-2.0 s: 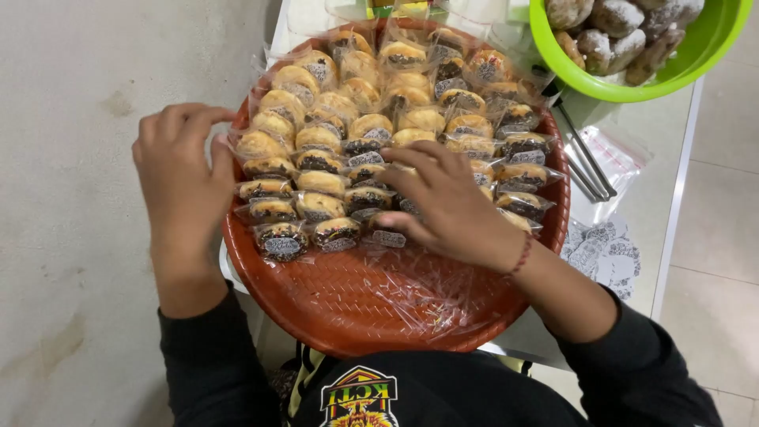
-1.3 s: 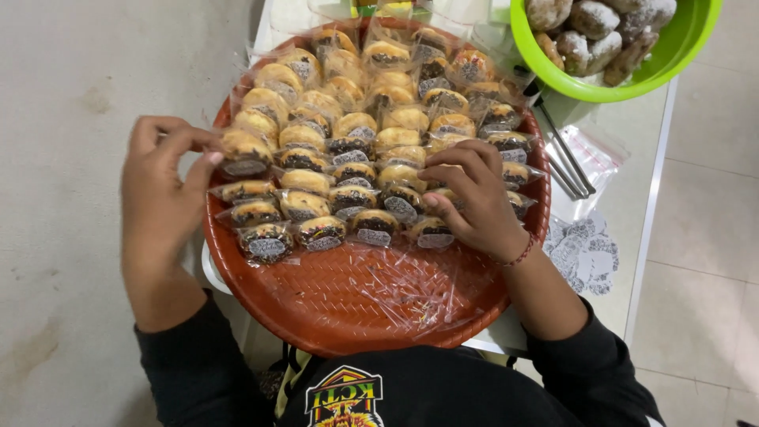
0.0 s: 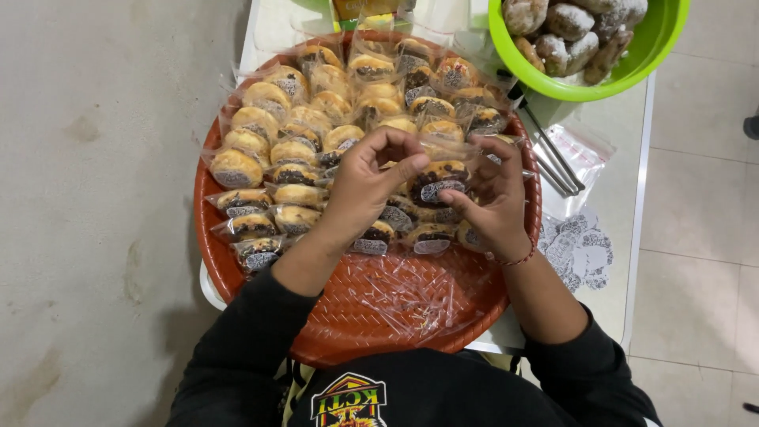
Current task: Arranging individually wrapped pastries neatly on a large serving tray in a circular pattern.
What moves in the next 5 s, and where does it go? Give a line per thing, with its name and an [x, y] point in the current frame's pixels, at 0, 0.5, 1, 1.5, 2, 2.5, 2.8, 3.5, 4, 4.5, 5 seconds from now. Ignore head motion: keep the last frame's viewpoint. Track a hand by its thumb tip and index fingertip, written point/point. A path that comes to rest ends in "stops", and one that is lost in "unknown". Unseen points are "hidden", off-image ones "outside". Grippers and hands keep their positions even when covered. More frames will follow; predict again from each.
wrapped chocolate-topped pastry: [440, 181] [434, 243] [431, 238] [427, 244] [424, 242] [423, 240] [422, 223] [388, 160] stops
left hand: [428, 159]/[418, 148] [446, 216]/[443, 205] [443, 207]/[441, 201] [445, 210]/[434, 204] [437, 208]/[429, 207] [434, 204]/[429, 204] [417, 184]/[413, 188] [351, 115]/[351, 125] [357, 122]/[356, 133] [362, 125]/[360, 135] [353, 122]/[351, 133]
right hand: [437, 192]/[481, 131] [454, 185]/[446, 178] [454, 188]/[446, 192] [441, 212]/[441, 205] [443, 197]/[441, 196] [444, 196]/[441, 198] [486, 164]/[481, 164] [500, 164]/[499, 165] [403, 269]/[405, 254] [441, 231]/[425, 233] [442, 218]/[432, 224]

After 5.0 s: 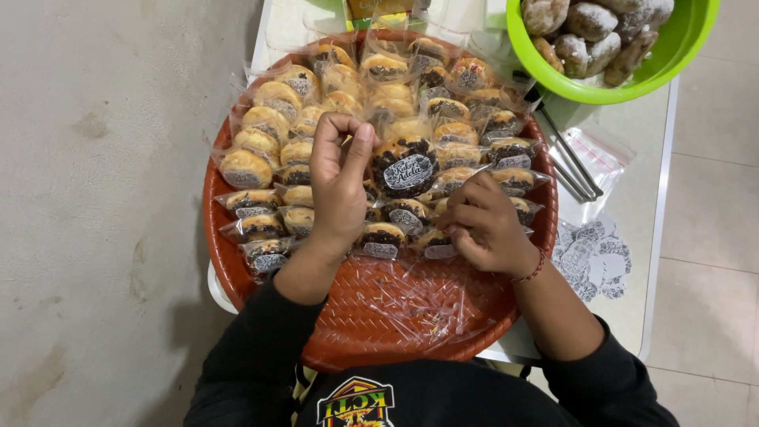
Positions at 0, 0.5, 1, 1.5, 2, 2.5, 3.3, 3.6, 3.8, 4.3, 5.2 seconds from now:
wrapped chocolate-topped pastry: [406, 167] [404, 168] [388, 168] [402, 163] [410, 168] [425, 177] [417, 180] [412, 170] [410, 166] [411, 145] [408, 149]
left hand: [366, 128]/[364, 139] [363, 129]/[362, 139] [365, 126]/[363, 135] [380, 118]/[376, 126] [381, 120]/[377, 125] [401, 139]/[373, 103] [394, 142]/[378, 139] [387, 131]/[401, 123] [388, 133]/[400, 109] [399, 156]/[401, 111] [406, 158]/[398, 133]
right hand: [454, 224]/[443, 230] [450, 218]/[441, 223] [450, 219]/[439, 223] [445, 136]/[441, 104] [432, 152]/[463, 109] [456, 143]/[504, 96] [462, 147]/[470, 156] [457, 139]/[441, 136] [450, 144]/[438, 123] [425, 156]/[439, 108] [419, 159]/[426, 137]

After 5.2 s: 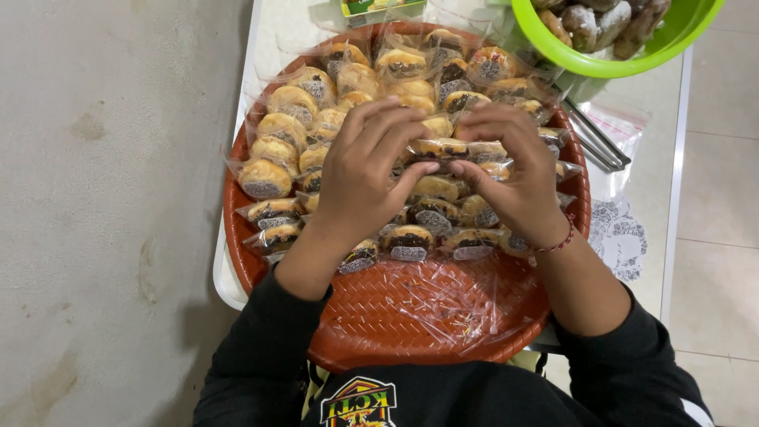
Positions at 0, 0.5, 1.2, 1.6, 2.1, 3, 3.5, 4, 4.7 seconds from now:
wrapped chocolate-topped pastry: [439, 151] [329, 134] [257, 188] [268, 198] stops
wrapped plain golden pastry: [264, 179] [264, 179] [264, 179] [264, 179] [264, 179] [264, 179] [264, 179] [264, 179] [238, 150]
left hand: [438, 161]/[430, 135] [320, 149]/[301, 117] [257, 200]/[243, 178] [265, 215]/[254, 189] [314, 287]/[284, 203] [323, 278]/[310, 204] [358, 251]/[369, 247] [307, 223]/[293, 195] [203, 153]/[203, 154]
right hand: [450, 160]/[458, 137] [448, 167]/[469, 132] [445, 161]/[447, 153] [447, 159]/[443, 159] [449, 162]/[445, 168] stops

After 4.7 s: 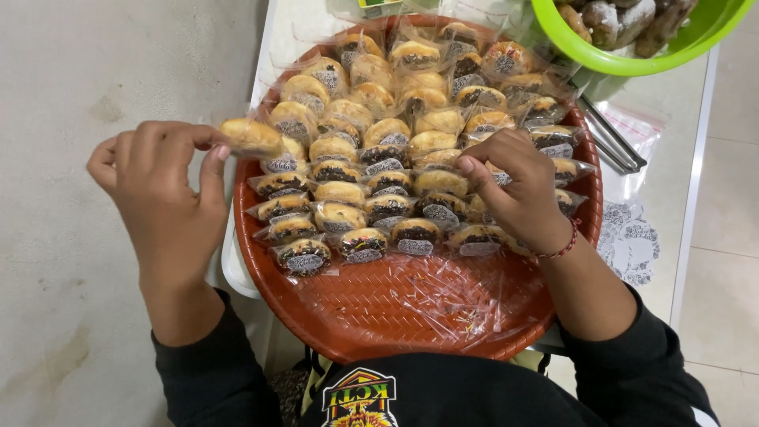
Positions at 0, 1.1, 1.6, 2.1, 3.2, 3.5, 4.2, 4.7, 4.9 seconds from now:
wrapped plain golden pastry: [251, 139] [464, 174] [463, 225] [451, 228] [381, 139] [393, 146] [411, 156] [436, 170] [436, 168]
left hand: [217, 141]/[217, 143] [449, 149]/[444, 135] [478, 199]/[474, 191] [469, 189]/[459, 183] [335, 98]/[334, 104] [346, 107]/[342, 113] [377, 118]/[370, 121] [415, 129]/[405, 133] [414, 128]/[406, 134]
right hand: [459, 162]/[459, 169] [461, 187]/[466, 150] [479, 161]/[469, 164] [463, 192]/[463, 178] [545, 115]/[539, 118] [446, 261]/[441, 266] [468, 215]/[459, 217] [479, 176]/[461, 155] [478, 177]/[464, 152]

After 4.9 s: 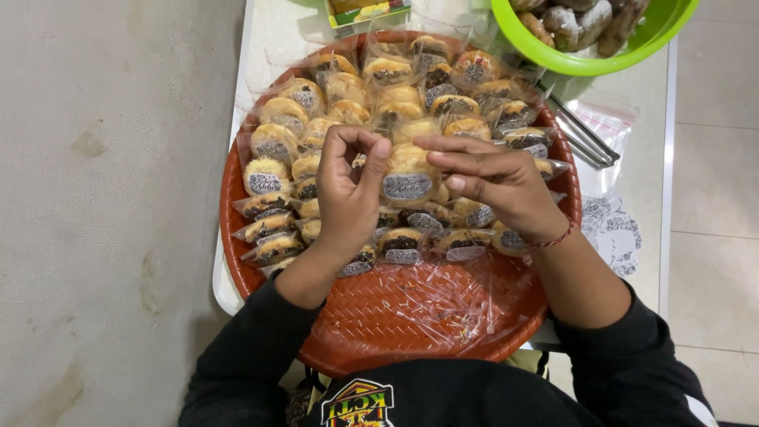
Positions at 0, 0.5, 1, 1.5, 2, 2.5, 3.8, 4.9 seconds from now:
wrapped plain golden pastry: [407, 176] [412, 179] [429, 179] [431, 179] [430, 183] [434, 174] [424, 169] [248, 151]
left hand: [381, 139]/[375, 146] [385, 143]/[375, 152] [413, 159]/[391, 149] [402, 149]/[394, 161] [395, 153]/[398, 160] [422, 178]/[415, 136] [408, 170]/[401, 162] [249, 168]/[213, 145]
right hand: [447, 181]/[432, 159] [451, 175]/[473, 87] [452, 160]/[476, 88] [460, 146]/[491, 92] [464, 152]/[450, 162] [450, 168]/[453, 127] [435, 166]/[446, 156] [438, 156]/[449, 143]

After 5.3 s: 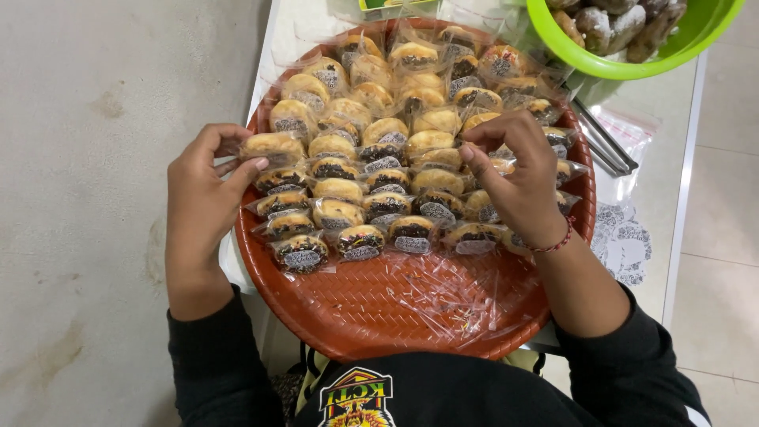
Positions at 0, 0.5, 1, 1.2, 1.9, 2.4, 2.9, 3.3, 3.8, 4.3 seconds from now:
wrapped plain golden pastry: [272, 148] [268, 147] [288, 160] stops
wrapped pale yellow pastry: [291, 148] [291, 148] [291, 148] [291, 148] [284, 140] [286, 133] stops
left hand: [264, 164]/[247, 135] [253, 160]/[242, 132] [254, 129]/[253, 123] [273, 127]/[267, 108] [260, 148]/[243, 120] [298, 181]/[285, 166] [322, 288]/[317, 189] [322, 253]/[313, 176] [358, 272]/[359, 219] [357, 240]/[386, 223]
right hand: [464, 143]/[469, 133] [463, 143]/[465, 140] [465, 142]/[463, 139] [465, 143]/[464, 140] [466, 144]/[464, 141] [465, 143]/[464, 140] [467, 145]/[467, 146] [467, 148]/[468, 150] [480, 249]/[474, 205] [463, 249]/[475, 229]

